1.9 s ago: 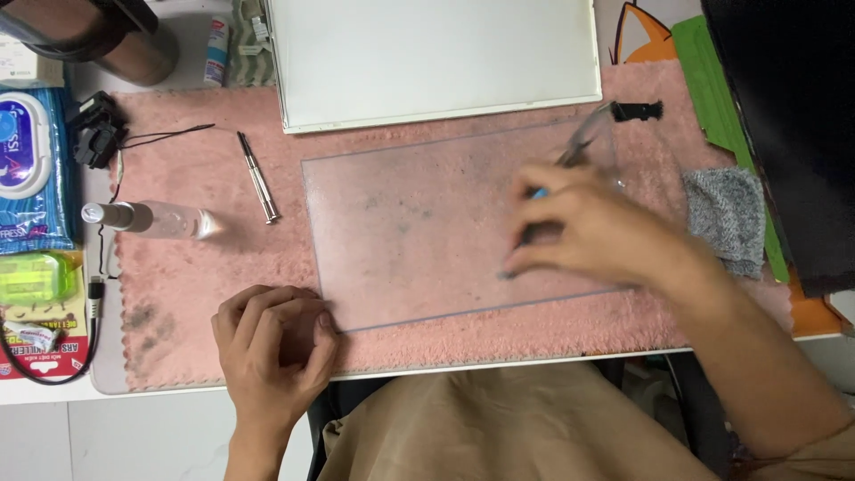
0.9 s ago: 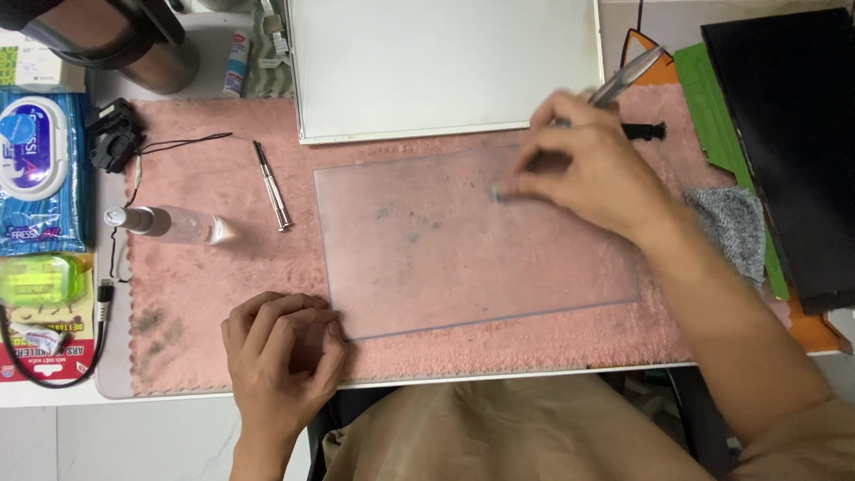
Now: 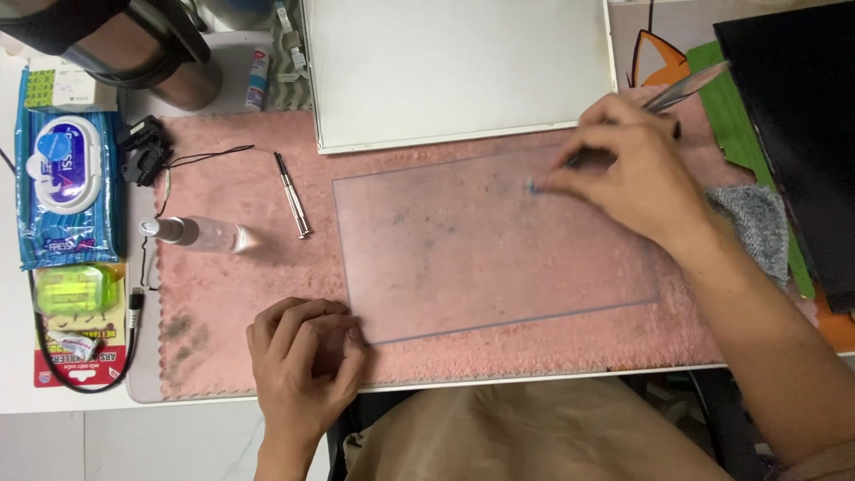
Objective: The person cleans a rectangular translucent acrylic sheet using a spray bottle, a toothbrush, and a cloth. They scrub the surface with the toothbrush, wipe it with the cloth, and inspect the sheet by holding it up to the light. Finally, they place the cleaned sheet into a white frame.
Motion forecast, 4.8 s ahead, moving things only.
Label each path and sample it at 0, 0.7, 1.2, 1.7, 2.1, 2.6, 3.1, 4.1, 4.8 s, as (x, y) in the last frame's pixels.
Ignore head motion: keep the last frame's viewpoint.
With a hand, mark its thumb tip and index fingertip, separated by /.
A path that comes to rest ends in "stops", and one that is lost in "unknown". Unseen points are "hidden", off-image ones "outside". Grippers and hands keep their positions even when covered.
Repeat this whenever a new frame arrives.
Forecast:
blue and gray toothbrush: (625, 123) (623, 150) (604, 195) (636, 189) (597, 214) (639, 226) (634, 216) (622, 178) (629, 161)
right hand: (532, 183)/(549, 156) (535, 209)/(553, 190) (538, 260)/(556, 239) (545, 255)/(566, 236) (538, 302)/(553, 284) (582, 309)/(587, 294) (581, 309)/(590, 289) (555, 255)/(569, 236) (562, 229)/(575, 213)

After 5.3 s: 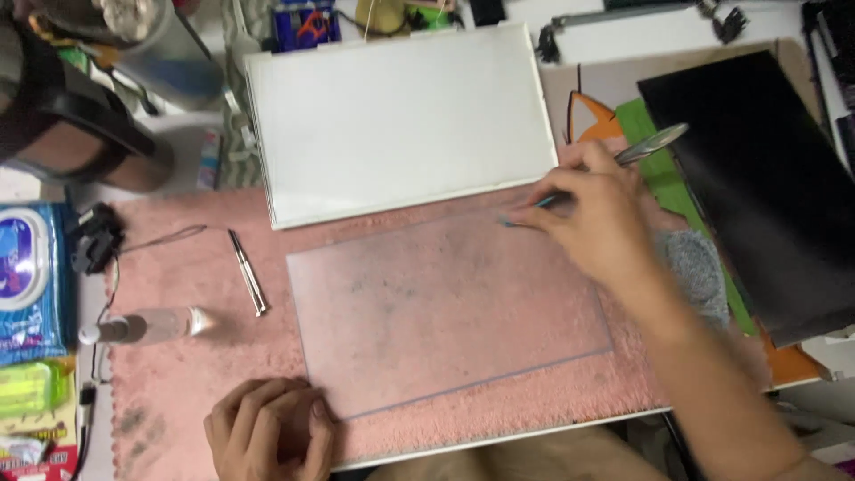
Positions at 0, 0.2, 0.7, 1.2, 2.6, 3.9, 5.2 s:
blue and gray toothbrush: (594, 174) (575, 196) (612, 170) (616, 182) (612, 231) (638, 243) (641, 160)
left hand: (317, 397)/(313, 393) (318, 394)/(314, 390) (334, 386)/(304, 372) (328, 383)/(304, 362) (317, 402)/(311, 372) (316, 400)/(306, 375) (287, 389)/(266, 352)
right hand: (506, 225)/(526, 207) (500, 238)/(517, 223) (519, 208)/(535, 196) (534, 233)/(551, 216) (544, 311)/(558, 294) (574, 323)/(581, 309) (603, 161)/(591, 144)

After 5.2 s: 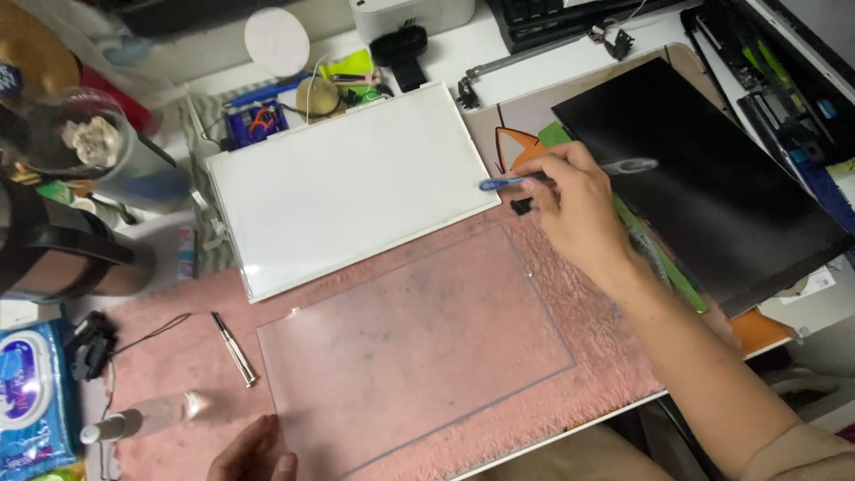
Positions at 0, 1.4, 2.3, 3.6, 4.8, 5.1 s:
translucent acrylic sheet: (412, 346) (403, 362) (411, 362) (414, 375) (436, 367) (436, 367)
blue and gray toothbrush: (564, 175) (535, 179) stops
left hand: (290, 454)/(265, 422) (266, 428)/(286, 399) (269, 421)/(282, 391) (277, 423)/(293, 388) (275, 419)/(276, 394) (274, 424)/(265, 398)
right hand: (532, 183)/(517, 170) (558, 279)/(540, 255) (567, 286)/(552, 277) (618, 266)/(627, 303) (89, 96)/(28, 66) (425, 184)/(402, 156)

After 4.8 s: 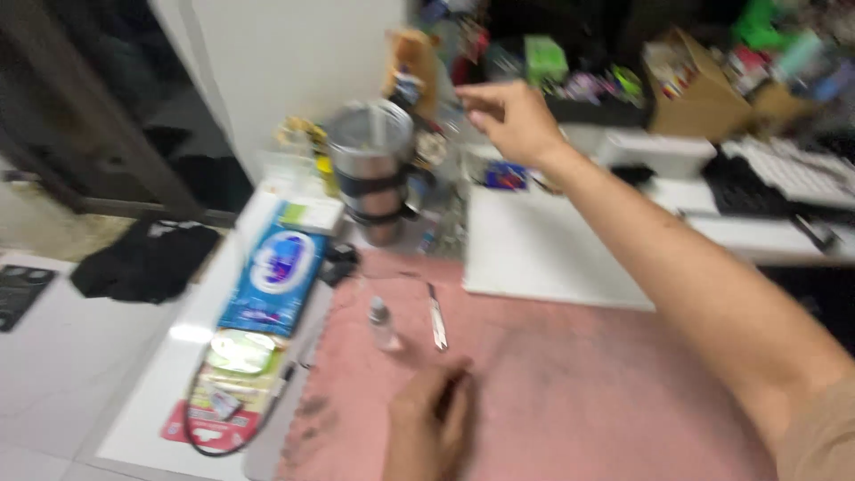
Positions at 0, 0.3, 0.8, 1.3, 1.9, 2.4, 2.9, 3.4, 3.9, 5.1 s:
gray cleaning cloth: outside outside outside (759, 384) (504, 339) (510, 338) (533, 345) (603, 389) (674, 431) outside
left hand: (465, 382)/(470, 364) (462, 386)/(459, 362) (474, 392)/(469, 371) (475, 405)/(473, 391) (480, 409)/(480, 398) (479, 405)/(473, 401) (483, 403)/(475, 408) (481, 407)/(481, 405) (484, 409)/(485, 409) outside
right hand: (472, 117)/(457, 91) (702, 245)/(682, 222) (785, 418)/(831, 408) (750, 396)/(776, 354) (473, 346)/(463, 327) (502, 383)/(458, 353) (524, 392)/(479, 367) (599, 452)/(551, 410) outside/(619, 454) (590, 458)/(573, 386)

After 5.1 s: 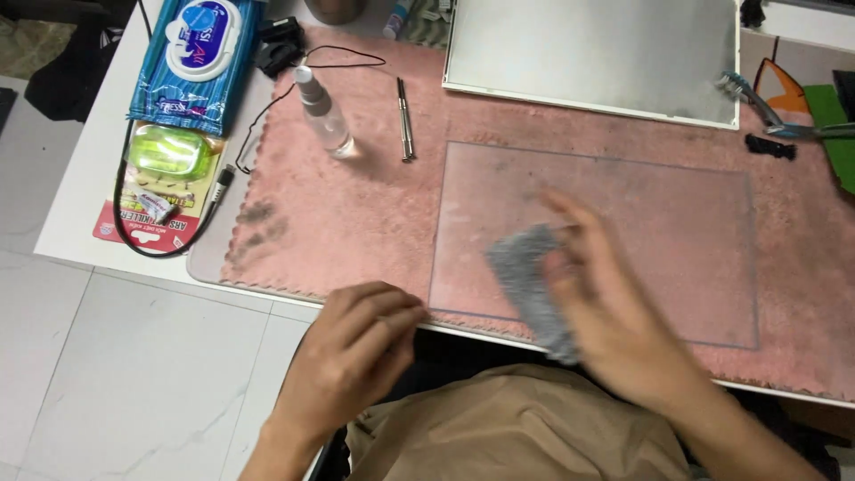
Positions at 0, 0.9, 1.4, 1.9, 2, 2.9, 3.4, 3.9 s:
gray cleaning cloth: (534, 287) (430, 257) (538, 206) (751, 191) (767, 180) (767, 303) (475, 206) (584, 200)
left hand: (414, 327)/(423, 309) (422, 320)/(434, 314) (431, 315)/(451, 306) (431, 325)/(449, 311) (434, 329)/(450, 312) (453, 335)/(446, 318) (460, 338)/(447, 322) (460, 339)/(445, 325)
right hand: (544, 268)/(544, 197) (455, 268)/(426, 227) (521, 210)/(539, 190) (774, 179)/(770, 178) (805, 176)/(797, 162) (785, 307)/(783, 291) (490, 217)/(480, 200) (592, 161)/(580, 142)

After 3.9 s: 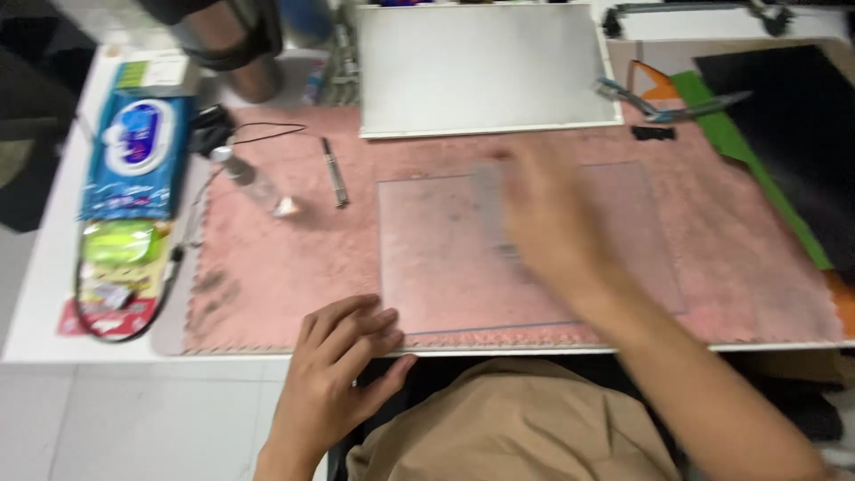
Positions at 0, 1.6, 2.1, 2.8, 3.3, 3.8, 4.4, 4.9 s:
translucent acrylic sheet: (525, 244) (519, 237) (508, 224) (497, 232) stops
gray cleaning cloth: (498, 208) hidden hidden (430, 175) (391, 177) (389, 207) (391, 228) (405, 271)
left hand: (413, 355)/(396, 345) (365, 195)/(378, 191) (374, 190)/(392, 181) (363, 241)/(363, 232) (354, 238)/(356, 231) (364, 241)/(362, 232) (368, 248)/(343, 193) (355, 239)/(353, 201)

